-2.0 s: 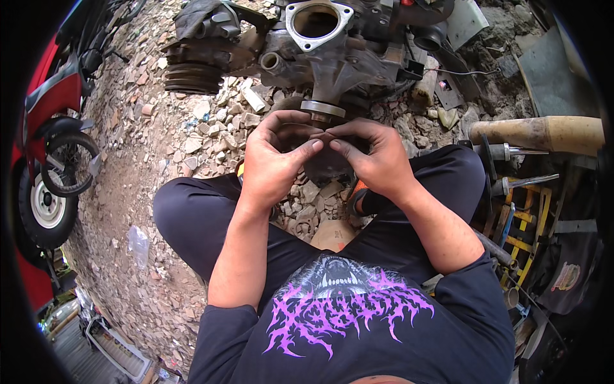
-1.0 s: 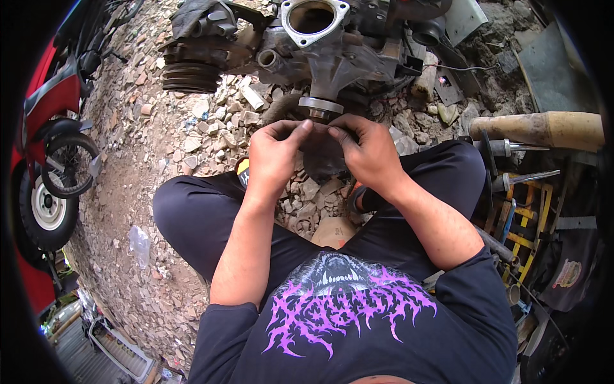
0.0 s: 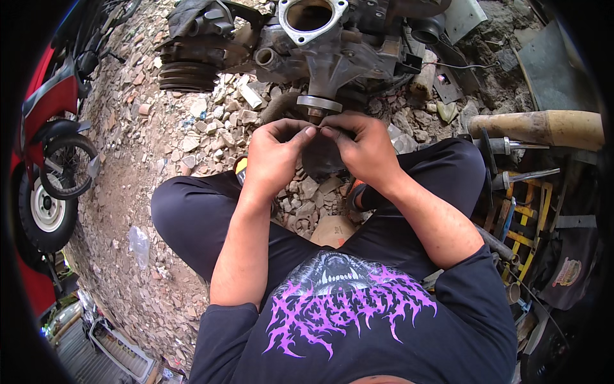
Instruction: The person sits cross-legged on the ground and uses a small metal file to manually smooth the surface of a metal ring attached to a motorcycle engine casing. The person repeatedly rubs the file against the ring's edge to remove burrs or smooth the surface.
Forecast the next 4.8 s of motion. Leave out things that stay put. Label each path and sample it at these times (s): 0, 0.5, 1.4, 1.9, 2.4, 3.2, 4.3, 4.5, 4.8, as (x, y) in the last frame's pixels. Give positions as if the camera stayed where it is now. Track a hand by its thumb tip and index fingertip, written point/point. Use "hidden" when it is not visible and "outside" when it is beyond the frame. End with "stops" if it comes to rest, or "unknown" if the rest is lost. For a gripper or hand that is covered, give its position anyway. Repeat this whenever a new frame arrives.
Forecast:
dark brown sandpaper sheet: (321, 152) (322, 145) (325, 142) (326, 144) (334, 143) (337, 154) (324, 142) stops
left hand: (312, 130)/(314, 130) (304, 119)/(303, 125) (302, 111)/(305, 117) (302, 113)/(308, 117) (310, 114)/(311, 124) (308, 131)/(308, 141) (298, 114)/(300, 122) stops
right hand: (330, 131)/(325, 124) (330, 122)/(334, 127) (333, 121)/(321, 123) (333, 123)/(319, 123) (345, 123)/(329, 124) (343, 135)/(333, 141) (329, 124)/(319, 127) stops

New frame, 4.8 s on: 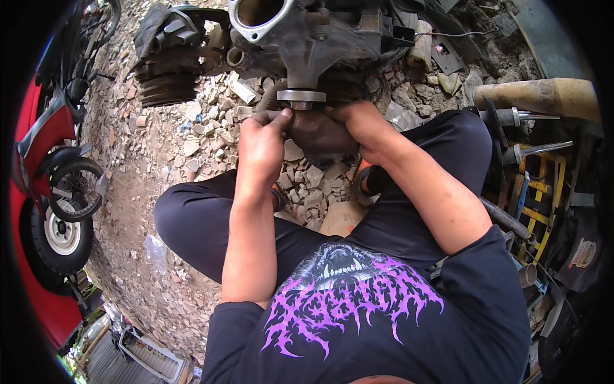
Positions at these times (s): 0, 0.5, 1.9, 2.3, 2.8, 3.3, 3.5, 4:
dark brown sandpaper sheet: (319, 132) (305, 133) (317, 136) (330, 133) (328, 144) (328, 138) (331, 136) (319, 140)
left hand: (288, 110)/(293, 114) (272, 110)/(278, 116) (296, 109)/(298, 120) (289, 109)/(293, 118) (302, 133)/(308, 115) (312, 138)/(312, 131) (314, 138)/(315, 131) (311, 126)/(313, 120)
right hand: (325, 114)/(315, 115) (313, 110)/(309, 126) (317, 113)/(317, 119) (333, 104)/(323, 109) (321, 123)/(311, 137) (314, 155)/(326, 109) (321, 142)/(327, 115) (326, 132)/(324, 127)

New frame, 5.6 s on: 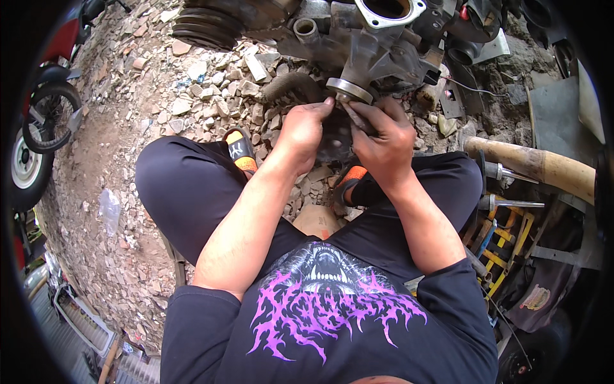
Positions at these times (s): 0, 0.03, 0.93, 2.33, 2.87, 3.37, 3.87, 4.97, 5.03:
dark brown sandpaper sheet: (337, 134) (335, 133) (349, 132) (344, 129) (344, 129) (342, 134) (343, 135) (344, 129) (345, 128)
left hand: (329, 97)/(345, 109) (328, 98)/(346, 109) (330, 100)/(349, 109) (331, 102)/(348, 113) (341, 109)/(344, 101) (346, 104)/(345, 105) (346, 106)/(349, 106) (331, 100)/(349, 113) (332, 99)/(350, 112)
right hand: (356, 122)/(354, 102) (353, 121)/(351, 101) (364, 123)/(361, 107) (359, 123)/(363, 110) (359, 115)/(361, 104) (352, 121)/(351, 112) (356, 119)/(352, 116) (358, 123)/(349, 105) (358, 123)/(349, 105)

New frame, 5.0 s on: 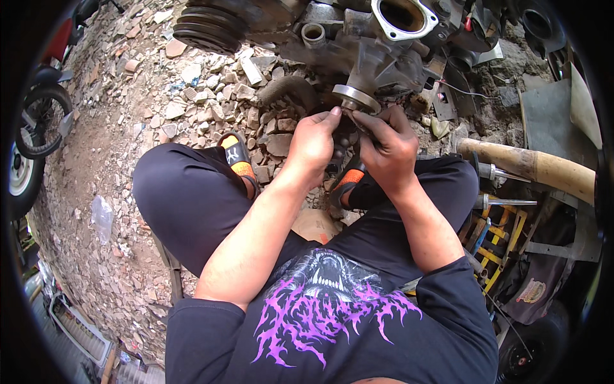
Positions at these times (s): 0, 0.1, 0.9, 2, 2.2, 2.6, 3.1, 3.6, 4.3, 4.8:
right hand: (361, 129)/(354, 111) (362, 128)/(354, 111) (368, 133)/(364, 116) (357, 129)/(357, 112) (370, 136)/(369, 119) (368, 133)/(365, 117) (362, 129)/(361, 115) (362, 126)/(363, 115) (361, 130)/(364, 116) (357, 130)/(359, 113)

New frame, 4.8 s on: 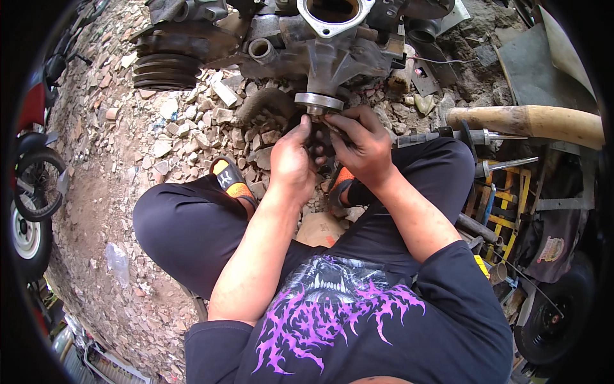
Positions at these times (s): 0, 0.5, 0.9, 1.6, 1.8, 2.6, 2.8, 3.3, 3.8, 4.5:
right hand: (332, 133)/(329, 117) (336, 132)/(330, 116) (330, 126)/(321, 111) (340, 127)/(331, 113) (339, 131)/(327, 117) (343, 125)/(331, 112) (349, 126)/(337, 115) (339, 126)/(329, 118) stops

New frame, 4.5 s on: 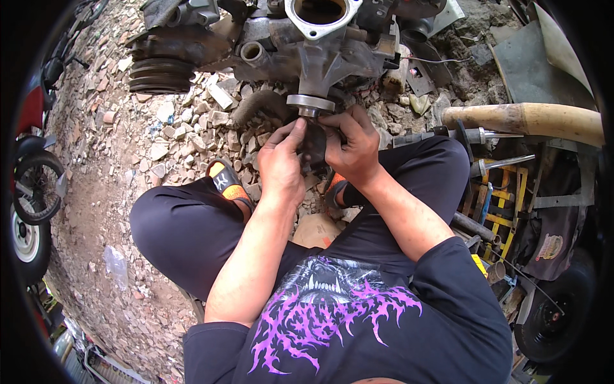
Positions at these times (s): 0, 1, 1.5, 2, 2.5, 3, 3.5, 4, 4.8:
right hand: (331, 126)/(327, 119) (325, 124)/(327, 116) (324, 129)/(324, 115) (325, 129)/(322, 114) (327, 130)/(320, 116) (334, 130)/(324, 115) (319, 124)/(311, 113) (319, 122)/(314, 114) (336, 128)/(329, 116)

